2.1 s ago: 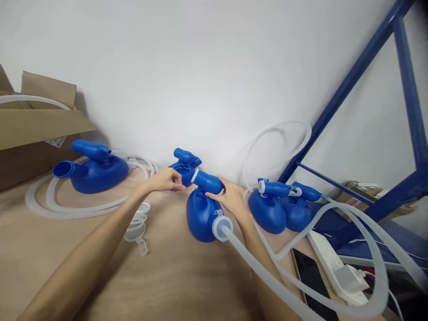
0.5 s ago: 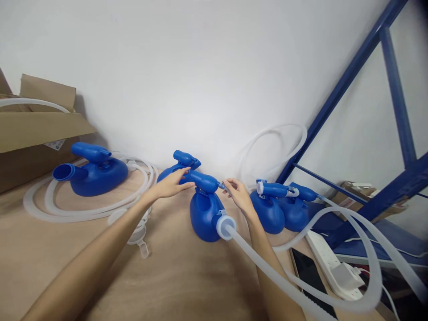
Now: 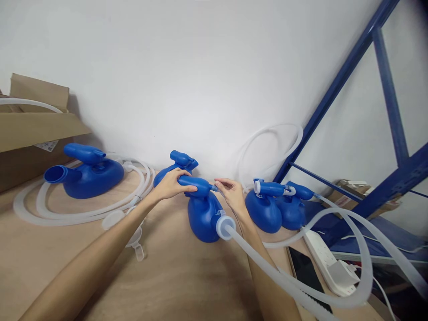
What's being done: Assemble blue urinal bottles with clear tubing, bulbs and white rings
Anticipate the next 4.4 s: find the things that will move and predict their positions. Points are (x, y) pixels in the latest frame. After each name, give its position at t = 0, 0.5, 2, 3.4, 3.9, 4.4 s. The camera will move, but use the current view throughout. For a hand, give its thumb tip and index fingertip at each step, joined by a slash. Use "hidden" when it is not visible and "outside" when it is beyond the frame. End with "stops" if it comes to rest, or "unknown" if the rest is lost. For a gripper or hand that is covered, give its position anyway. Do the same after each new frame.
blue urinal bottle: (204, 218) (204, 218) (204, 218) (203, 207) (201, 206) hidden
blue bulb funnel: (197, 186) (192, 184) (197, 170) (209, 185) stops
clear tube with cap: (298, 292) (319, 299) (337, 301) (348, 294) (349, 316) (306, 152)
left hand: (198, 188)/(192, 178) (195, 177)/(182, 178) (183, 155)/(181, 163) (232, 231)/(243, 224) (233, 234)/(237, 226) (224, 196)/(213, 189)
right hand: (214, 180)/(212, 181) (219, 184)/(209, 183) (235, 174)/(237, 188) (214, 194)/(211, 190) (212, 193)/(211, 193) unknown

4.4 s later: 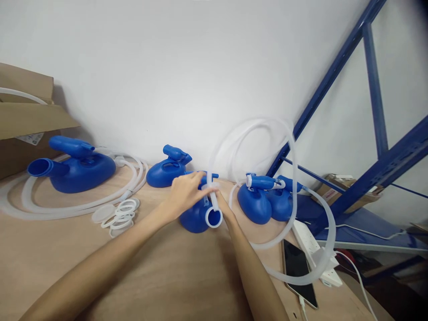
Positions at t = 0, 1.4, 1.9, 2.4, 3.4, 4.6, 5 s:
clear tube with cap: (291, 143) (264, 170) (197, 118) (147, 76) (97, 199) (68, 210) (68, 210)
left hand: (215, 188)/(204, 182) (189, 169)/(190, 174) (44, 104)/(51, 106) unknown

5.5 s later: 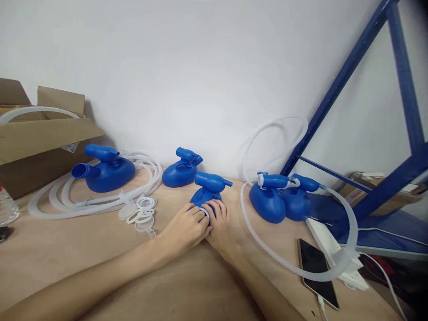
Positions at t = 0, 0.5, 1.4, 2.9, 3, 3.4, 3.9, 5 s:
blue urinal bottle: (204, 200) (208, 200) (205, 185) (206, 177) stops
white ring: (204, 215) (183, 195) hidden hidden hidden hidden hidden hidden
blue urinal bottle: (267, 203) (267, 203) (264, 199) (243, 217) (246, 217) (244, 217) (245, 218) (240, 218)
blue bulb funnel: (275, 181) (275, 181) (275, 181) (238, 187) (239, 184) (246, 183) (248, 185) (235, 186)
translucent lid with loop: (260, 179) (260, 179) (260, 179) hidden hidden (226, 203) (231, 191) (142, 201)
left hand: (210, 223)/(203, 224) (188, 202)/(176, 206) (198, 201)/(209, 193) (231, 191)/(232, 183) unknown
right hand: (205, 222)/(201, 205) (194, 210)/(198, 195) (258, 203)/(266, 195) (230, 192)/(236, 179) (230, 190)/(237, 177) (236, 190)/(244, 177) (238, 190)/(242, 176) (227, 193)/(231, 178)

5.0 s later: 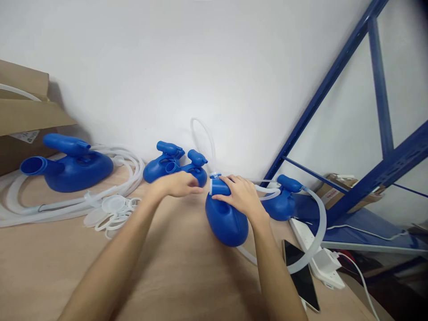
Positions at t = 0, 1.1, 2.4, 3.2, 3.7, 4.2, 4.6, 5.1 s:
blue bulb funnel: (223, 187) (234, 190) (243, 200) (239, 199) (242, 200) (247, 206) (254, 207) (253, 205)
clear tube with cap: (197, 120) (197, 120) (191, 139) (194, 131) (194, 132) (189, 125) (174, 126) (133, 124)
right hand: (214, 195)/(219, 178) (241, 201)/(239, 179) (252, 180)/(243, 183) (260, 182)/(251, 178) (229, 218)/(256, 191) (234, 224)/(261, 197) (238, 225)/(266, 197) (238, 223)/(267, 197)

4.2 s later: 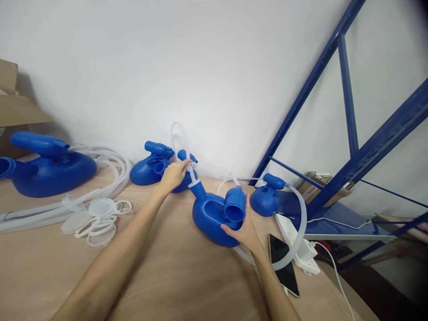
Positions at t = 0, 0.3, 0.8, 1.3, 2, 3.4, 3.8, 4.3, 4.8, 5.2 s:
blue urinal bottle: (216, 219) (218, 220) (218, 222) (219, 222) (218, 221) (202, 231) (180, 233) (190, 235) stops
blue bulb funnel: (235, 204) (242, 205) (240, 203) (240, 208) (238, 205) (221, 210) (200, 209) (204, 209) (210, 211) (208, 208)
clear tube with cap: (178, 125) (163, 126) (119, 123) (69, 120) (118, 149) (127, 154) stops
white ring: (127, 241) (127, 241) (127, 241) (127, 241) (127, 241) (127, 241) (120, 221) (120, 218) stops
white ring: (194, 184) (194, 184) (194, 184) (194, 184) (194, 184) (128, 220) hidden hidden hidden hidden
left hand: (186, 166)/(191, 161) (159, 138)/(161, 139) unknown
right hand: (223, 222)/(248, 195) (226, 223)/(252, 195) (227, 221)/(253, 195) (226, 222)/(250, 196) (226, 222)/(250, 197) (210, 224)/(233, 196) (187, 226)/(215, 193) (201, 217)/(221, 193) (231, 198)/(227, 206) (222, 197)/(228, 207)

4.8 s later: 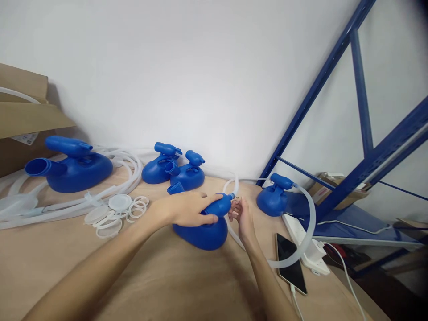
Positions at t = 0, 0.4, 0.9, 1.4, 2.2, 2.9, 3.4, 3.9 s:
blue urinal bottle: (202, 232) (202, 232) (190, 229) (195, 231) stops
blue bulb funnel: (218, 208) (217, 205) (203, 240) (193, 188) (197, 211) (201, 231) (193, 226) (185, 221)
clear tube with cap: (144, 152) (142, 153) (209, 156) (206, 145) (203, 144) (207, 152) (208, 138) hidden
left hand: (217, 220)/(223, 196) (214, 214)/(219, 194) (207, 202)/(209, 197) (200, 203)/(196, 187) unknown
right hand: (238, 196)/(235, 205) (229, 195)/(235, 205) (232, 181)/(232, 185) (222, 160)/(215, 164) (240, 165)/(236, 177) (207, 167)/(206, 177) (207, 167)/(204, 176) unknown

